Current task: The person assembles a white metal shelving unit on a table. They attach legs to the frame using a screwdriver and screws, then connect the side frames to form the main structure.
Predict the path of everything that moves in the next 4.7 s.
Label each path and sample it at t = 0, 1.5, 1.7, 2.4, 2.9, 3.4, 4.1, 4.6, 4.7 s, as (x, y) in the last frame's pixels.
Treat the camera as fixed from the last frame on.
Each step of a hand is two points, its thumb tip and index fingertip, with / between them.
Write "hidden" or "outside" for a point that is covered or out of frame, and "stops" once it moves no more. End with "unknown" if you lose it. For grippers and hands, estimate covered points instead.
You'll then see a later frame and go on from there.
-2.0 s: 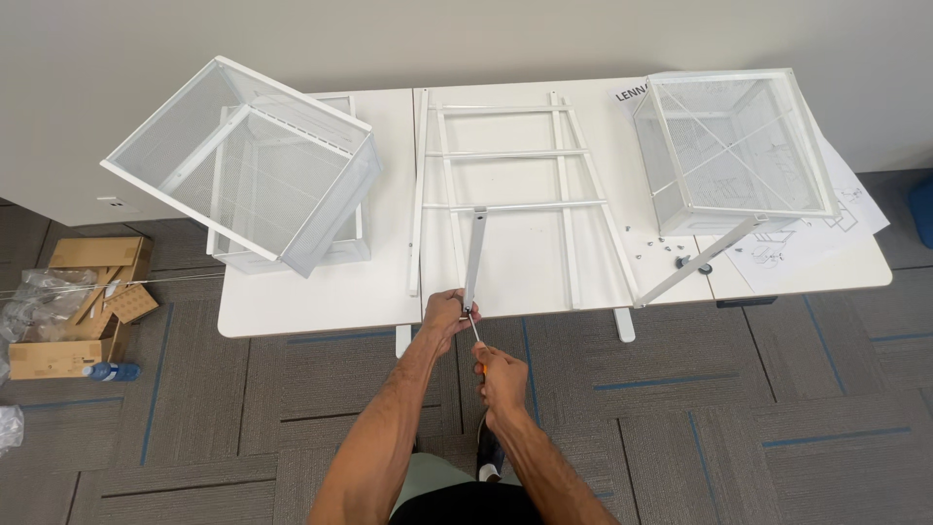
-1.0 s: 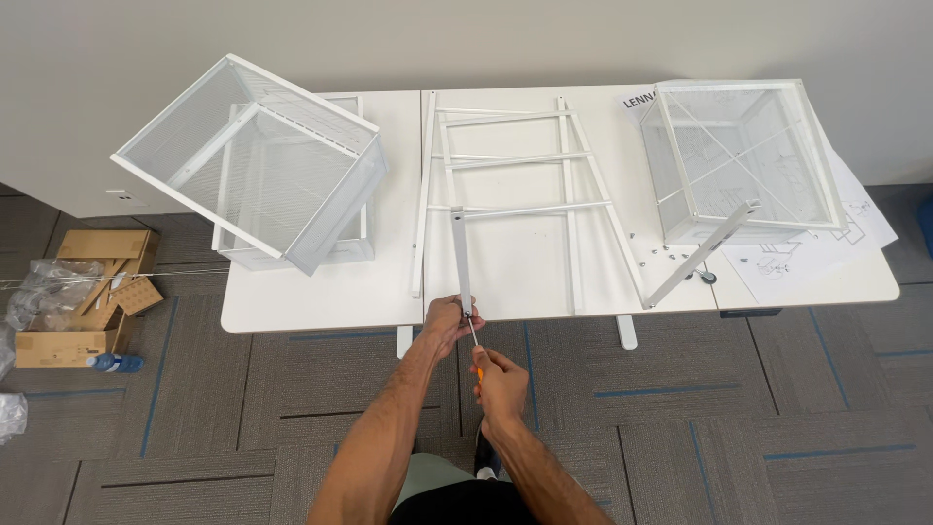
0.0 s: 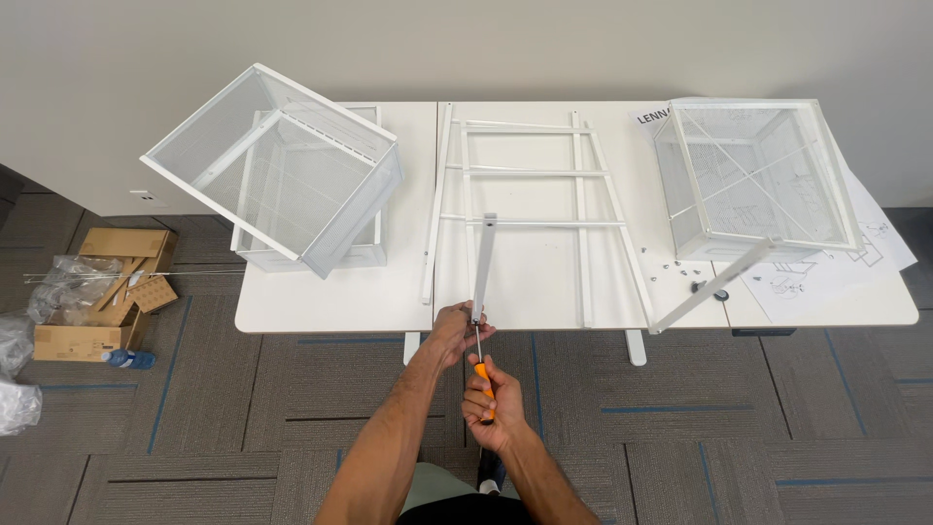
orange-handled screwdriver: (481, 367) (715, 320) (709, 319) (706, 316) (686, 323) (694, 305) (682, 295) (691, 293) (692, 291)
white ladder frame with two legs: (538, 185) (545, 187) (546, 185) (536, 179) (537, 175) (548, 172) (558, 169) stops
left hand: (471, 301)/(482, 310) (461, 303)/(464, 300) (469, 313)/(460, 294) (468, 320)/(472, 310) (474, 304)/(467, 290) (474, 289)/(468, 295) (480, 290)/(471, 276) (480, 270)/(476, 251) (485, 265)/(484, 252)
right hand: (486, 357)/(474, 359) (686, 305)/(695, 303) (680, 305)/(689, 303) (673, 307)/(686, 300) (671, 327)/(663, 304) (663, 303)/(663, 297) (650, 284)/(661, 276) (662, 285)/(674, 272) (664, 281)/(677, 269)

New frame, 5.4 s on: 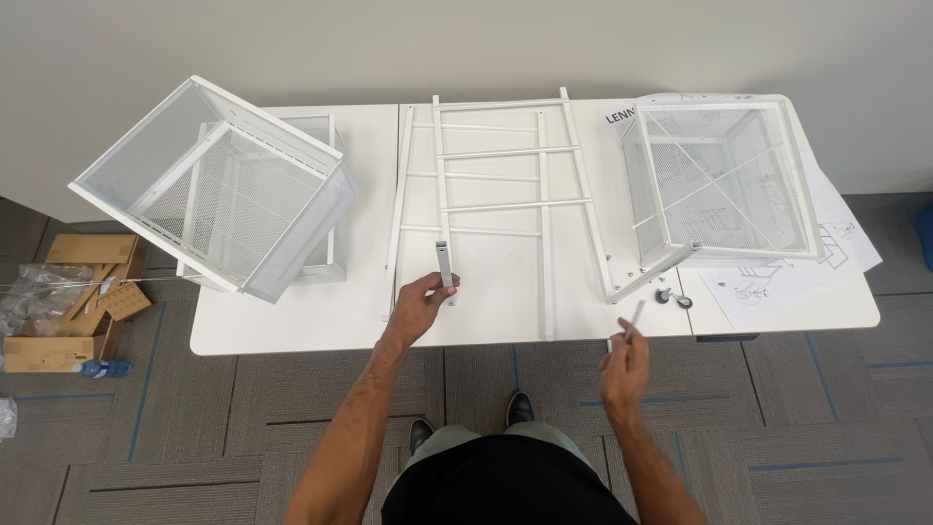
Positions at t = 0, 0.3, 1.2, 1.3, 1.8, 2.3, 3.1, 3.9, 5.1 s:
orange-handled screwdriver: (630, 332) (680, 332) (548, 324) (506, 307) (467, 284) (475, 285) (489, 272) (486, 266) (454, 295)
white ladder side frame: (472, 211) (472, 211) (472, 211) (472, 211) (475, 210) (484, 211) (459, 205) (392, 255) (331, 333)
left hand: (455, 288)/(458, 278) (419, 294)/(427, 266) (384, 307)/(373, 296) (383, 307)/(372, 297) (403, 306)/(390, 297) (405, 299)/(406, 296) (382, 278)/(399, 281) (316, 359)/(342, 363) (277, 507)/(299, 490)
right hand: (624, 336)/(628, 323) (648, 320)/(675, 308) (522, 326)/(531, 311) (481, 314)/(490, 283) (439, 288)/(449, 275) (450, 286)/(455, 281) (462, 279)/(460, 272) (462, 272)/(458, 274) (437, 299)/(435, 294)

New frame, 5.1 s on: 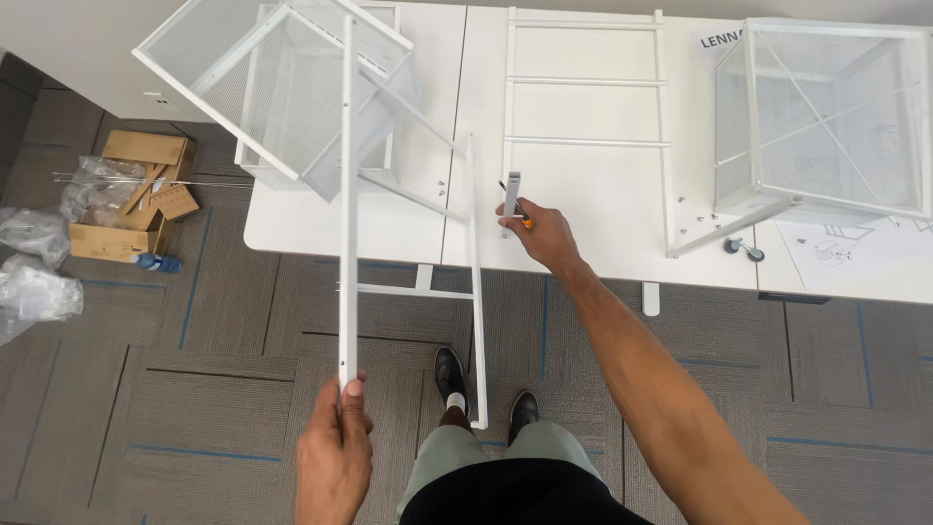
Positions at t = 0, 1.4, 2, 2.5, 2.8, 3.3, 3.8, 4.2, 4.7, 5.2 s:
orange-handled screwdriver: (522, 216) (791, 459) (927, 177) (868, 125) (864, 133) (871, 162) (879, 131) (869, 134) (871, 132) (862, 133)
white ladder side frame: (413, 226) (582, 231) outside outside outside (704, 20) outside (697, 2) (694, 0) (686, 2)
left hand: (351, 386)/(366, 377) (374, 383)/(412, 378) (537, 131)/(550, 139) (533, 94)/(546, 101) (530, 106)/(547, 105) (527, 131)/(543, 131) (529, 99)/(542, 102) stops
right hand: (505, 218)/(502, 213) (744, 432)/(722, 412) (893, 166)/(873, 162) (851, 114)/(822, 120) (849, 123)/(812, 133) (849, 153)/(817, 158) (855, 120)/(822, 130) (836, 127)/(806, 139) (838, 127)/(807, 135) (829, 125)/(804, 133)

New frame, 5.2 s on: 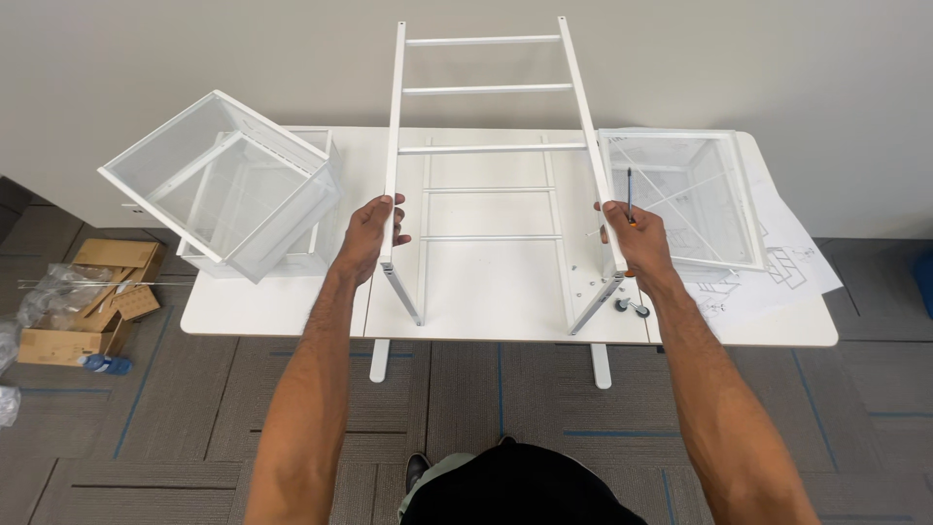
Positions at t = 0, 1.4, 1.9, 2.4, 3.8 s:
orange-handled screwdriver: (630, 206) (628, 207) (626, 202) (630, 200) (619, 363)
left hand: (388, 195)/(405, 198) (399, 195)/(416, 199) (402, 198)/(416, 203) (402, 197)/(416, 208) (357, 266)/(365, 262)
right hand: (603, 201)/(597, 208) (611, 211)/(601, 215) (605, 210)/(598, 213) (608, 208)/(601, 210) (627, 338)/(629, 328)

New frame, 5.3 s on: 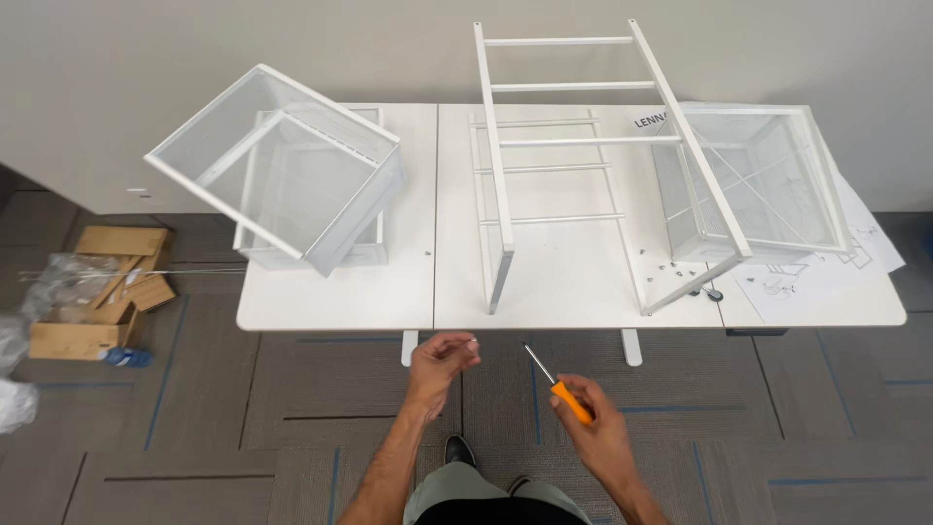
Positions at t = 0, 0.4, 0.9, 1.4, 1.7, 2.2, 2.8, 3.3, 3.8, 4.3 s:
orange-handled screwdriver: (558, 386) (582, 440) (569, 442) (486, 382) (491, 367) (525, 361) (524, 344) (512, 327) (507, 323) (505, 320)
small metal screw: (472, 344) (517, 386) (509, 383) (448, 322) (461, 311) (503, 302) (513, 281) (505, 270) (502, 266) (501, 263)
left hand: (472, 344)/(470, 335) (511, 388)/(515, 377) (503, 383)/(507, 373) (439, 316)/(447, 314) (454, 305)/(465, 306) (496, 310)/(508, 279) (522, 193)/(501, 193) (517, 201)/(511, 198) stops
right hand: (556, 400)/(557, 379) (582, 459)/(576, 428) (569, 461)/(564, 431) (481, 395)/(485, 371) (489, 375)/(489, 360) (529, 365)/(519, 360) (525, 344)/(519, 342) (514, 330)/(504, 329) (510, 324)/(500, 324) (507, 319)/(497, 318)

